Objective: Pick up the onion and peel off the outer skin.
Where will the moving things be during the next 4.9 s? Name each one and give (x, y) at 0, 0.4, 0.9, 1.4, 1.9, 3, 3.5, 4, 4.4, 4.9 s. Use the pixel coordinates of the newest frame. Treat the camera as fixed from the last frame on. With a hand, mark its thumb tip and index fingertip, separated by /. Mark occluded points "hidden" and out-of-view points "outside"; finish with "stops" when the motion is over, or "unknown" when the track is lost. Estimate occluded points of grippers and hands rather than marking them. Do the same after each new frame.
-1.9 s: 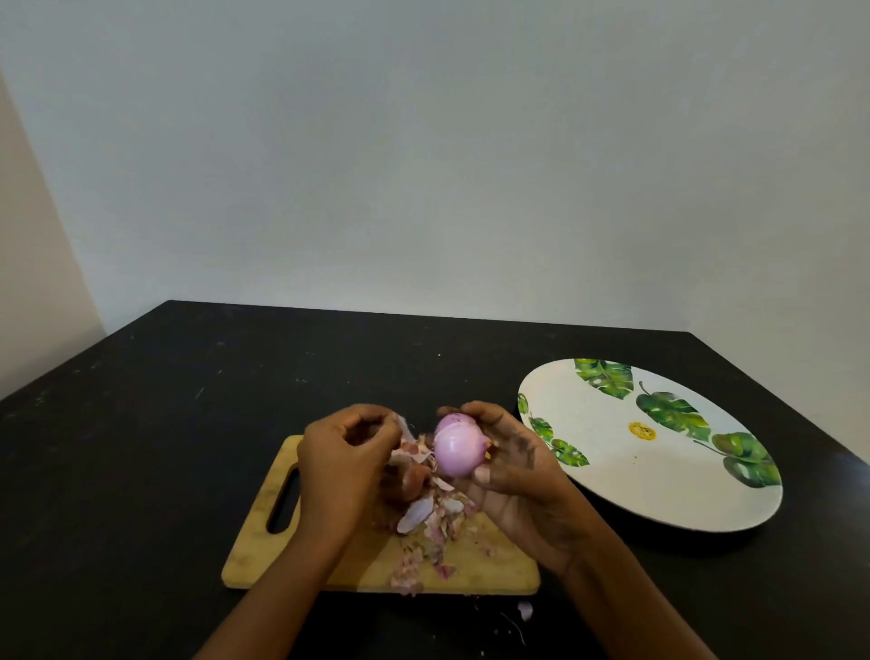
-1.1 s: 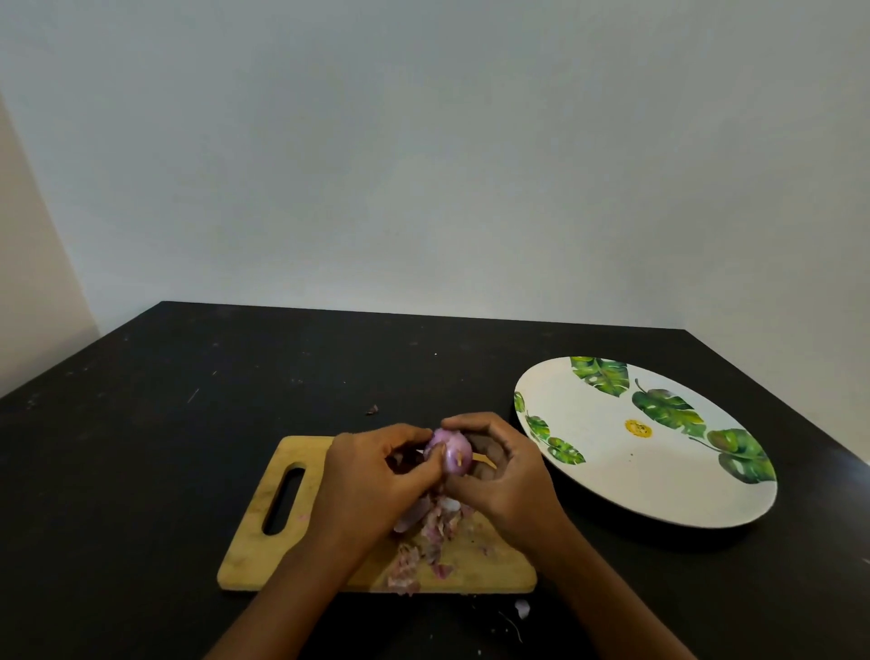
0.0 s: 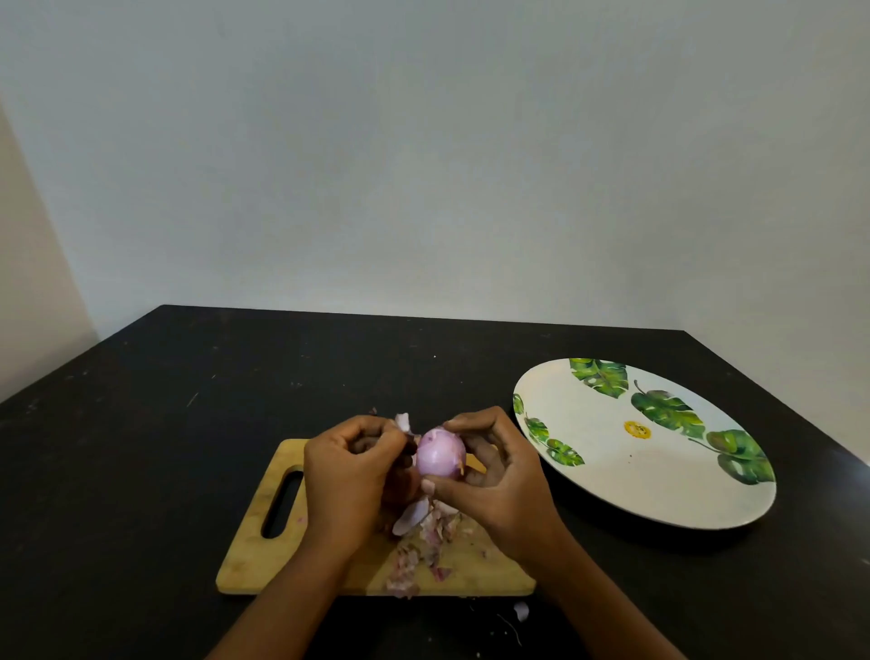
peeled pink onion: (440, 453) (461, 433) (453, 449) (442, 458) (445, 443) (463, 438) (452, 457) (449, 455) (469, 428) (457, 446)
left hand: (393, 430)/(405, 433) (415, 460)/(409, 451) (436, 445)/(443, 429) (416, 448)/(432, 441) (400, 432)/(410, 429) (450, 430)/(442, 428) (447, 452)/(440, 453) (422, 456)/(429, 458) (401, 425)/(413, 444) (433, 436)/(435, 438)
right hand: (423, 488)/(447, 432) (440, 460)/(469, 409) (435, 475)/(455, 427) (420, 482)/(441, 433) (426, 479)/(449, 422) (444, 459)/(456, 412) (429, 470)/(443, 431) (422, 483)/(444, 431) (452, 457)/(463, 406) (433, 472)/(453, 423)

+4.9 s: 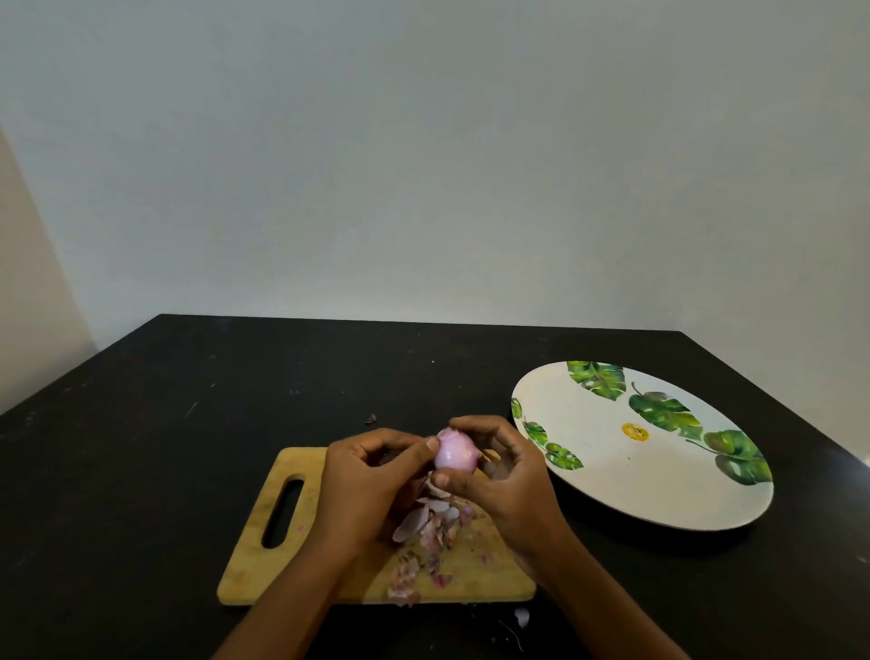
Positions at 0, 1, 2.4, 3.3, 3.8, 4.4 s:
peeled pink onion: (455, 452) (459, 444) (452, 466) (441, 467) (455, 452) (445, 468)
left hand: (431, 443)/(434, 445) (415, 442)/(430, 447) (430, 454)/(436, 450) (409, 447)/(413, 448) (409, 432)/(410, 430) (427, 451)/(437, 447)
right hand: (432, 479)/(451, 429) (470, 435)/(445, 420) (429, 483)/(439, 433) (417, 492)/(434, 434) (434, 477)/(451, 424) (420, 500)/(436, 440)

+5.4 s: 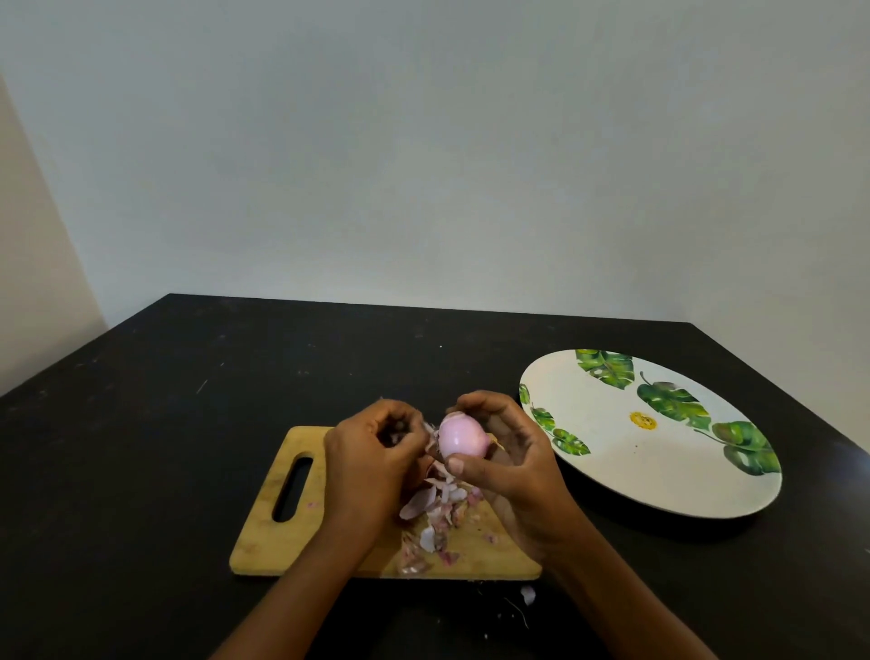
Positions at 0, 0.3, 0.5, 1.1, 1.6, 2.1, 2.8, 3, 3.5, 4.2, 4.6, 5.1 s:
peeled pink onion: (462, 437) (464, 436) (463, 438) (453, 456) (448, 437) (450, 427) (464, 425) (464, 425) (453, 442) (477, 414) (463, 424) (452, 430)
left hand: (412, 424)/(424, 422) (416, 412)/(417, 422) (434, 428)/(444, 418) (441, 440)/(445, 429) (399, 408)/(413, 412) (402, 398)/(422, 408) (453, 435)/(452, 392) (441, 434)/(446, 408) (440, 458)/(438, 449) (467, 442)/(463, 437) (438, 435)/(433, 411) (423, 443)/(400, 433)
right hand: (445, 472)/(454, 406) (449, 463)/(466, 398) (443, 465)/(465, 401) (433, 477)/(441, 424) (434, 470)/(454, 400) (460, 420)/(439, 406) (469, 424)/(454, 404) (463, 422)/(458, 403) (454, 435)/(443, 418) (487, 416)/(478, 396) (460, 426)/(461, 401) (440, 454)/(456, 408)

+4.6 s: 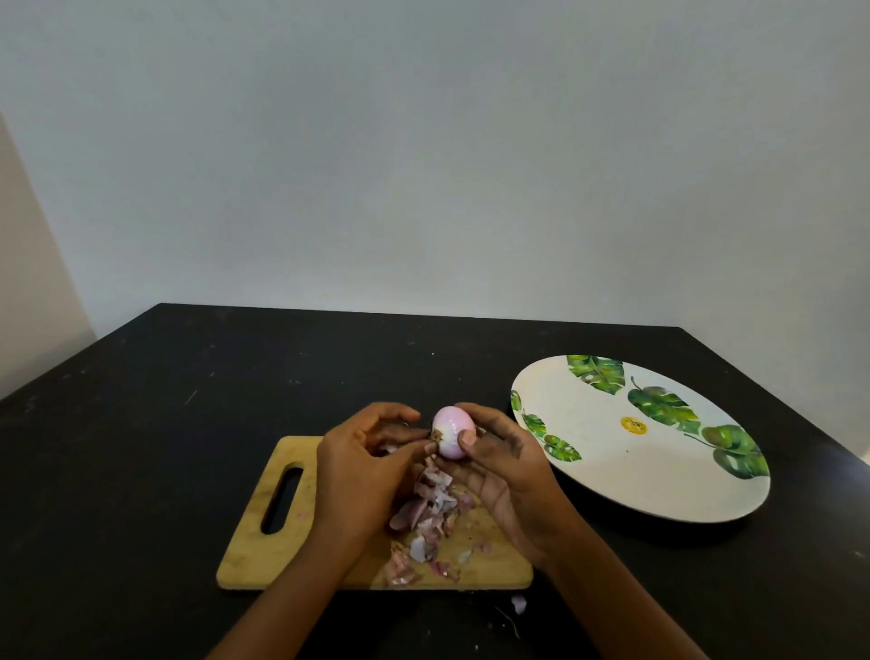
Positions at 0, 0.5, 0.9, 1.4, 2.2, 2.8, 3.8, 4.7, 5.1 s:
peeled pink onion: (453, 431) (442, 438) (462, 425) (449, 440) (464, 422) (450, 436) (476, 424) (452, 436) (453, 435)
left hand: (428, 443)/(422, 419) (413, 451)/(390, 441) (427, 439)/(434, 437) (426, 436)/(430, 416) (412, 421)/(402, 421) (430, 440)/(417, 393) (429, 435)/(426, 437) (434, 440)/(413, 402) (432, 450)/(417, 418)
right hand: (449, 434)/(451, 409) (429, 462)/(446, 416) (464, 432)/(466, 407) (446, 446)/(449, 421) (476, 423)/(458, 407) (451, 435)/(448, 419) (456, 433)/(483, 406) (463, 427)/(448, 420) (457, 439)/(457, 411)

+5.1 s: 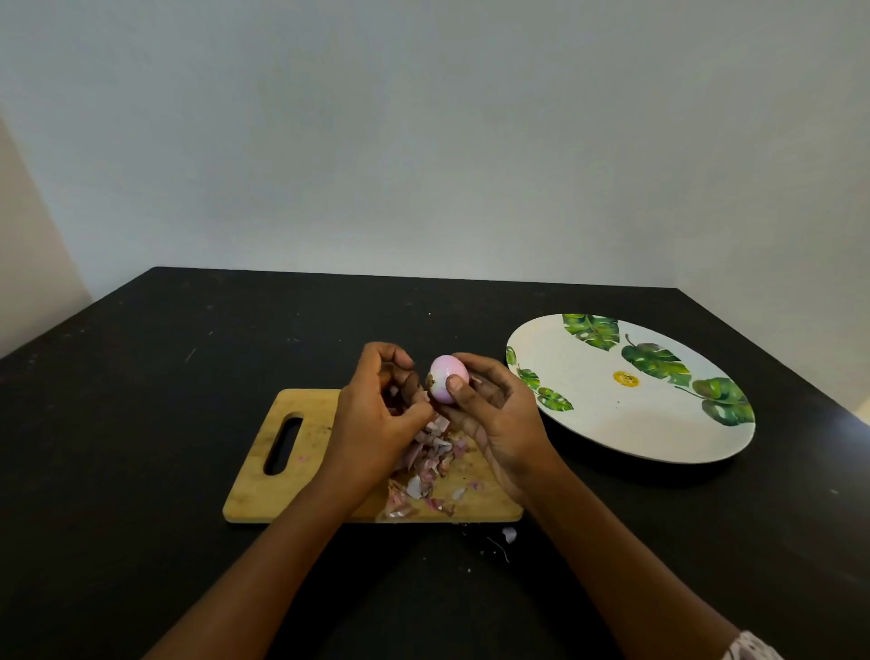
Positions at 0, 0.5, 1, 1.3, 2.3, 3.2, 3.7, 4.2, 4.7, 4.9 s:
peeled pink onion: (447, 380) (461, 371) (451, 372) (451, 368) (440, 387) (434, 380) (431, 389) (427, 387) (428, 400) (427, 392)
left hand: (427, 394)/(412, 362) (427, 380)/(414, 308) (406, 382)/(409, 342) (423, 387)/(422, 317) (463, 402)/(465, 367) (459, 413)/(446, 355) (451, 422)/(435, 350) (465, 423)/(435, 350) (452, 431)/(448, 382) (464, 424)/(449, 374)
right hand: (450, 383)/(451, 359) (460, 376)/(466, 352) (440, 391)/(460, 352) (440, 383)/(467, 354) (469, 365)/(469, 410) (460, 362)/(449, 390) (451, 390)/(447, 390) (442, 394)/(466, 328) (446, 403)/(460, 350) (448, 397)/(465, 367)

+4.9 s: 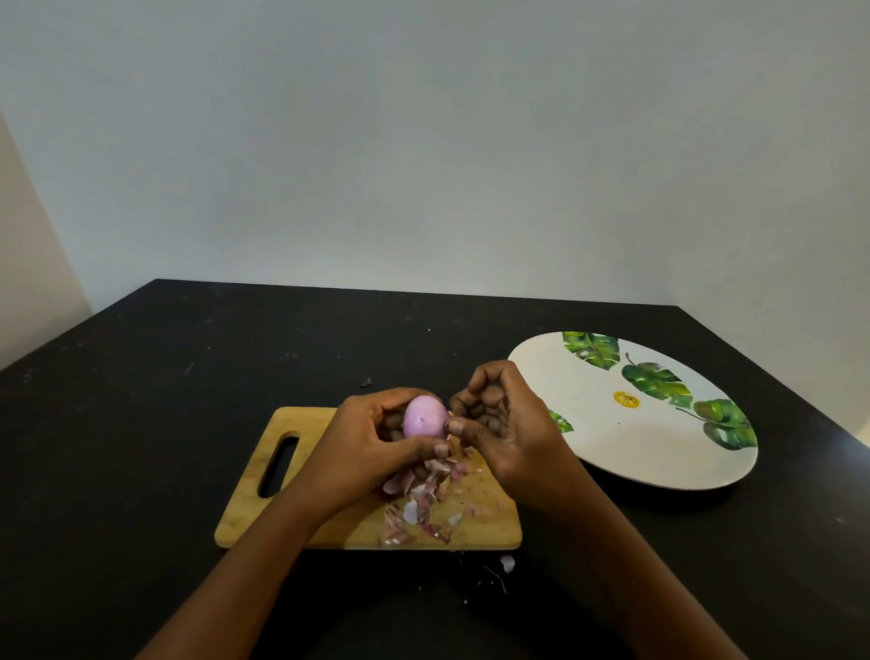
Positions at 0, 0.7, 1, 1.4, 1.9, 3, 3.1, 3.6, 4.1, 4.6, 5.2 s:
peeled pink onion: (426, 418) (416, 399) (309, 348) (382, 377) (413, 397) (431, 395) (429, 392) (453, 376) (437, 395) (443, 388) (454, 395)
left hand: (463, 452)/(447, 399) (446, 398)/(438, 393) (312, 318)/(324, 332) (360, 353)/(388, 359) (411, 363)/(436, 380) (404, 374)/(426, 407) (401, 370)/(428, 401) (401, 371)/(408, 371) (412, 380)/(418, 376) (388, 364)/(364, 319) (418, 398)/(400, 382)
right hand: (447, 422)/(464, 392) (450, 400)/(475, 391) (432, 408)/(462, 396) (461, 384)/(449, 386) (435, 395)/(438, 377) (424, 413)/(437, 368) (425, 410)/(438, 366) (464, 389)/(452, 359) (446, 403)/(437, 378) (458, 400)/(437, 373) (445, 406)/(458, 375)

